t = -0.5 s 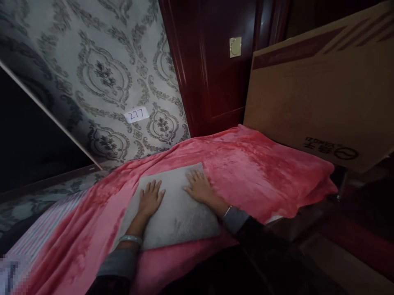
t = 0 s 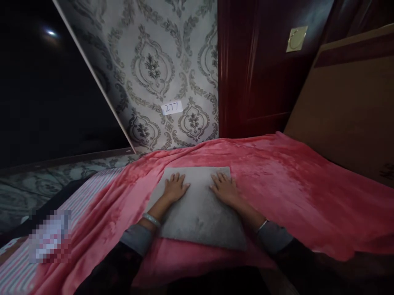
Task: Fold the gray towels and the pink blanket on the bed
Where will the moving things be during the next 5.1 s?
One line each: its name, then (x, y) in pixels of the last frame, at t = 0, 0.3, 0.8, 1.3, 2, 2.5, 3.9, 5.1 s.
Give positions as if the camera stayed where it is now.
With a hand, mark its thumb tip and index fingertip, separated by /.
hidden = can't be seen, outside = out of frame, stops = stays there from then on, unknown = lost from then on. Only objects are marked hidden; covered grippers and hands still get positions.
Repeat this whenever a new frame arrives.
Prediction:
left hand: (190, 183)/(186, 174) (206, 183)/(205, 173) (172, 180)/(171, 174) (200, 215)/(198, 198) (152, 222)/(151, 211) (198, 196)/(196, 183) (171, 181)/(169, 175) (182, 222)/(184, 211)
right hand: (211, 184)/(212, 174) (212, 182)/(211, 173) (212, 184)/(212, 175) (208, 209)/(206, 194) (209, 218)/(206, 202) (205, 202)/(203, 187) (209, 183)/(210, 174) (233, 196)/(230, 184)

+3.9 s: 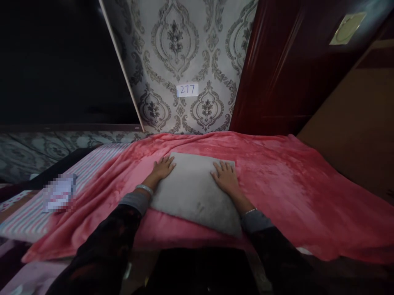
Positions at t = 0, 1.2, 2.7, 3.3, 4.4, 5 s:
folded gray towel: (196, 190) (196, 187) (201, 202) (203, 119) (205, 190) (206, 189)
left hand: (174, 164)/(173, 158) (182, 202)/(185, 193) (161, 197)/(162, 190) (151, 116)/(158, 112) unknown
right hand: (212, 172)/(214, 163) (233, 187)/(232, 176) (241, 170)/(242, 162) (250, 98)/(256, 87) (229, 214)/(232, 206) (227, 223)/(230, 209)

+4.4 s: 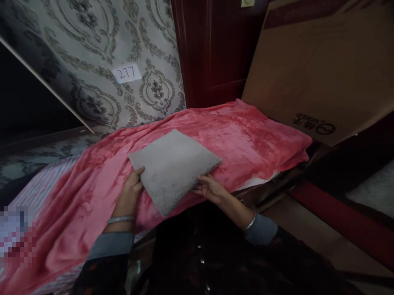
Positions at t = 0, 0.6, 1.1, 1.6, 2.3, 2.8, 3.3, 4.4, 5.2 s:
right hand: (196, 178)/(199, 172) (197, 186)/(198, 175) (194, 178)/(197, 174) (191, 178)/(195, 175) (192, 167)/(189, 161) (182, 175)/(185, 160) (182, 170)/(183, 160) (187, 171)/(185, 160) (176, 186)/(172, 173)

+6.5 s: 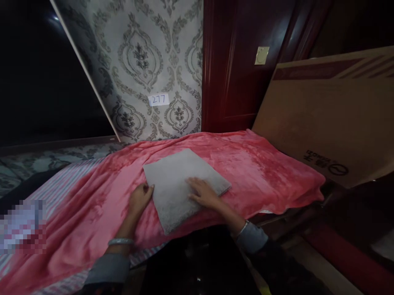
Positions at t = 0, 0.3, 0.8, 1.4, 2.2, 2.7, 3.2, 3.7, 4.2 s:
folded gray towel: (181, 186) (182, 188) (183, 188) (197, 179) stops
left hand: (153, 185)/(150, 188) (154, 181)/(151, 187) (157, 178)/(156, 178) (174, 163)/(173, 163) (173, 182)/(167, 171) (174, 185)/(169, 174) (173, 186)/(169, 177) stops
right hand: (189, 192)/(187, 179) (213, 169)/(212, 163) (203, 167)/(200, 168) (218, 168)/(215, 165) (227, 185)/(222, 179) (233, 181)/(231, 180) (205, 198)/(205, 196) (209, 210)/(203, 214) (221, 199)/(217, 187)

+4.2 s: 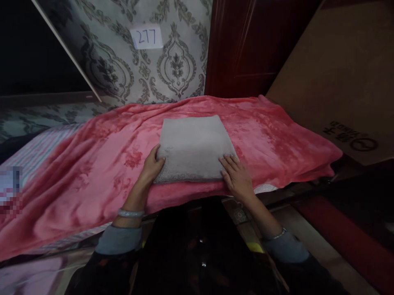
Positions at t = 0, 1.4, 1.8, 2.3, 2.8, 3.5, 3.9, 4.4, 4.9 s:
folded gray towel: (195, 148) (192, 154) (195, 155) (192, 155) (193, 157) (194, 154) (193, 149) stops
left hand: (164, 159)/(160, 145) (189, 135)/(189, 127) (190, 134)/(185, 127) (182, 127)/(179, 123) (184, 126)/(178, 122) (184, 136)/(182, 128) (190, 147)/(190, 136) (165, 156)/(168, 150) (197, 178)/(201, 167)
right hand: (221, 172)/(217, 160) (198, 132)/(197, 124) (197, 135)/(197, 127) (198, 125)/(198, 121) (199, 126)/(200, 122) (202, 129)/(203, 124) (201, 143)/(201, 133) (234, 156)/(231, 148) (233, 159)/(233, 148)

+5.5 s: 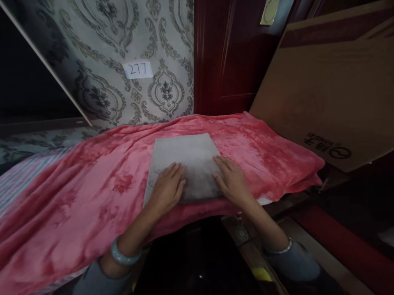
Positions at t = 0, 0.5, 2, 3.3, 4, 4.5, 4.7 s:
left hand: (184, 183)/(187, 171) (183, 191)/(179, 174) (169, 190)/(166, 176) (164, 193)/(164, 182) (163, 191)/(163, 180) (165, 188)/(164, 180) (167, 188)/(165, 179)
right hand: (214, 175)/(212, 159) (202, 186)/(203, 170) (179, 166)/(175, 157) (158, 147)/(156, 140) (190, 142)/(188, 138) (199, 158)/(196, 147) (215, 162)/(214, 154)

